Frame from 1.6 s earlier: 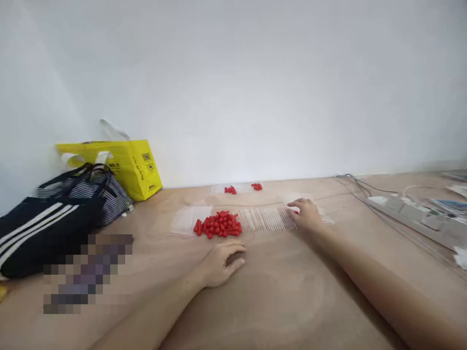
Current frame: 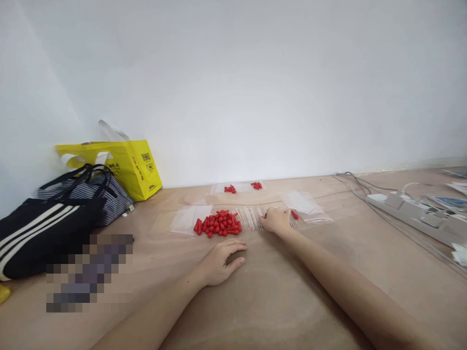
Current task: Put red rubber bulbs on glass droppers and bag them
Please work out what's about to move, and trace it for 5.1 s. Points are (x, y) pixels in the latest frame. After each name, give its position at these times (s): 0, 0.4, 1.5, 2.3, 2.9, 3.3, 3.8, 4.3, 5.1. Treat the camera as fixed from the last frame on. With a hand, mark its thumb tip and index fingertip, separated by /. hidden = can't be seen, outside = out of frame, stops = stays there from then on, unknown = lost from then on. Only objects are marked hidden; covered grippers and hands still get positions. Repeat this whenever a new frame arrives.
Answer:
red rubber bulb: (270, 227) (258, 234) (257, 233) (257, 234) (257, 237) (256, 237) (255, 239) (252, 241) (256, 238)
glass dropper tube: (261, 216) (245, 230) (247, 233) (246, 236) stops
left hand: (243, 260)/(250, 251) (244, 233)/(249, 231) (236, 237)/(245, 233) (239, 240)/(247, 238) (240, 240)/(249, 238) (241, 237)/(248, 235) (243, 239)/(247, 238) (240, 240)/(246, 244) (242, 239)/(246, 244)
right hand: (263, 217)/(267, 220) (248, 234)/(253, 242) (251, 237)/(248, 233) (251, 237)/(248, 236) (252, 238)/(249, 240) (256, 240)/(253, 238) (255, 240)/(253, 240) (252, 241)/(251, 244) (252, 243)/(250, 238)

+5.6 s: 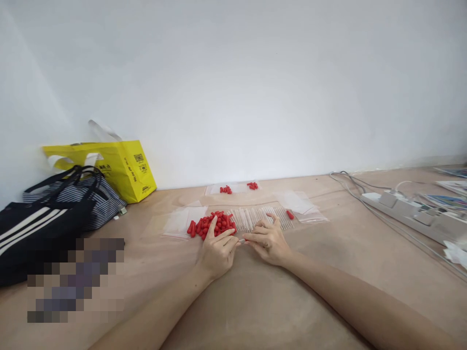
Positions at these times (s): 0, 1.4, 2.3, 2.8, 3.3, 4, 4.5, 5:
red rubber bulb: (248, 241) (288, 205) (284, 206) stops
glass dropper tube: (240, 242) (294, 213) stops
red rubber bulb: (290, 215) (290, 215) (243, 245) (244, 245) (236, 240) (232, 232) (231, 237) (234, 243)
glass dropper tube: hidden hidden hidden hidden (286, 219) (243, 232) (243, 236) (243, 243)
left hand: (236, 241)/(242, 246) (237, 244)/(239, 242) (242, 247)/(247, 241) (241, 245)/(251, 239) (236, 243)/(238, 241) (230, 235)/(233, 225) (235, 237)/(238, 238) (237, 242)/(238, 245)
right hand: (249, 240)/(242, 240) (286, 213)/(293, 217) (245, 240)/(248, 241) (290, 214)/(291, 218) (284, 210)/(287, 214) (256, 236)/(245, 233) (252, 240)/(246, 240) (252, 244)/(247, 248)

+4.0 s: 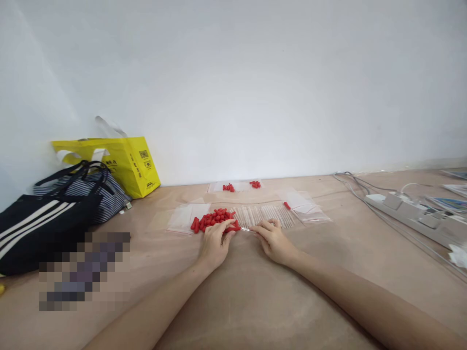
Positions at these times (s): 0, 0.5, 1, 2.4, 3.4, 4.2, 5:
red rubber bulb: (235, 228) (234, 234) (237, 240) (273, 196) (287, 204) stops
glass dropper tube: (246, 229) (246, 233) (246, 240) (282, 204) hidden hidden (294, 215)
glass dropper tube: hidden hidden hidden hidden (277, 220) (276, 218) (251, 235)
left hand: (232, 231)/(235, 222) (238, 234)/(240, 234) (239, 239)/(241, 242) (224, 230)/(222, 215) (229, 228)/(235, 222) (235, 237)/(242, 234) (233, 241)/(236, 243)
right hand: (258, 234)/(248, 230) (254, 237)/(249, 238) (255, 241)/(249, 245) (285, 209)/(283, 215) (278, 218)/(278, 221) (278, 218)/(279, 224) (264, 235)/(265, 236)

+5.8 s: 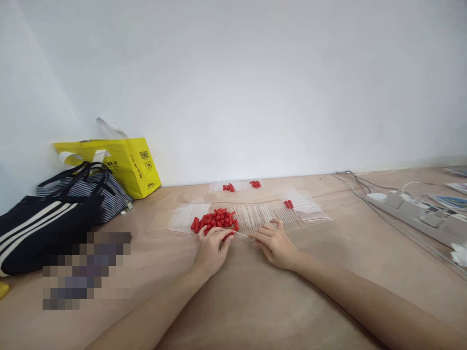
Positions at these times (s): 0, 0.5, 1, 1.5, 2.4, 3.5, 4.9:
red rubber bulb: (229, 235) (234, 242) (239, 246) (239, 246) (242, 247) (291, 202) hidden
glass dropper tube: (242, 234) (246, 242) (250, 245) (250, 245) (249, 247) (297, 209) hidden
left hand: (231, 236)/(235, 234) (235, 243)/(238, 246) (241, 246)/(243, 252) (240, 248)/(246, 241) (241, 248)/(248, 250) (233, 240)/(236, 226) (238, 225)/(236, 226)
right hand: (257, 241)/(249, 239) (268, 243)/(252, 243) (262, 245)/(254, 250) (260, 245)/(257, 248) (254, 247)/(250, 253) (298, 208)/(297, 206) (284, 211)/(287, 217)

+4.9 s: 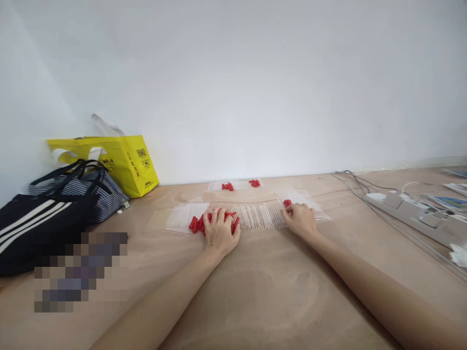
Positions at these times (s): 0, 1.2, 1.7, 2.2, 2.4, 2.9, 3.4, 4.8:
red rubber bulb: hidden (234, 243) (235, 242) (235, 245) (236, 247) (238, 248) (233, 247) (287, 204)
glass dropper tube: (282, 214) (250, 238) (245, 242) (244, 246) (245, 247) (246, 248) (243, 247) (293, 212)
left hand: (237, 225)/(235, 226) (234, 242)/(238, 243) (234, 242)/(239, 242) (235, 244)/(240, 246) (235, 245)/(241, 249) (238, 248)/(243, 251) (240, 251)/(242, 243) (228, 243)/(231, 233)
right hand: (283, 211)/(287, 217) (258, 237)/(259, 240) (254, 242)/(250, 246) (253, 248)/(249, 249) (253, 248)/(250, 250) (252, 248)/(249, 251) (247, 247)/(245, 250) (291, 210)/(291, 213)

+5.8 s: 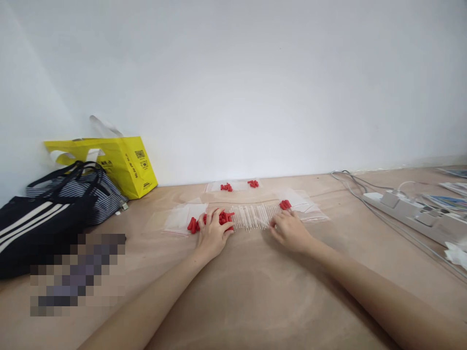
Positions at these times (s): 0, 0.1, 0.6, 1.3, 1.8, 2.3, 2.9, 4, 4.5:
glass dropper tube: (266, 225) (255, 235) (251, 246) (249, 244) (246, 243) (244, 249) (245, 249) (246, 254) (245, 248)
left hand: (231, 229)/(233, 227) (231, 228)/(232, 229) (227, 248)/(230, 249) (233, 245)/(238, 244) (233, 246)/(238, 245) (234, 247)/(236, 252) (236, 249)/(237, 253) (235, 259)/(239, 247) (234, 253)/(238, 252)
right hand: (271, 227)/(273, 229) (265, 239)/(267, 240) (257, 250)/(261, 246) (257, 242)/(259, 245) (255, 245)/(255, 248) (253, 250)/(251, 253) (253, 249)/(254, 255) (255, 256)/(249, 257) (254, 247)/(250, 252)

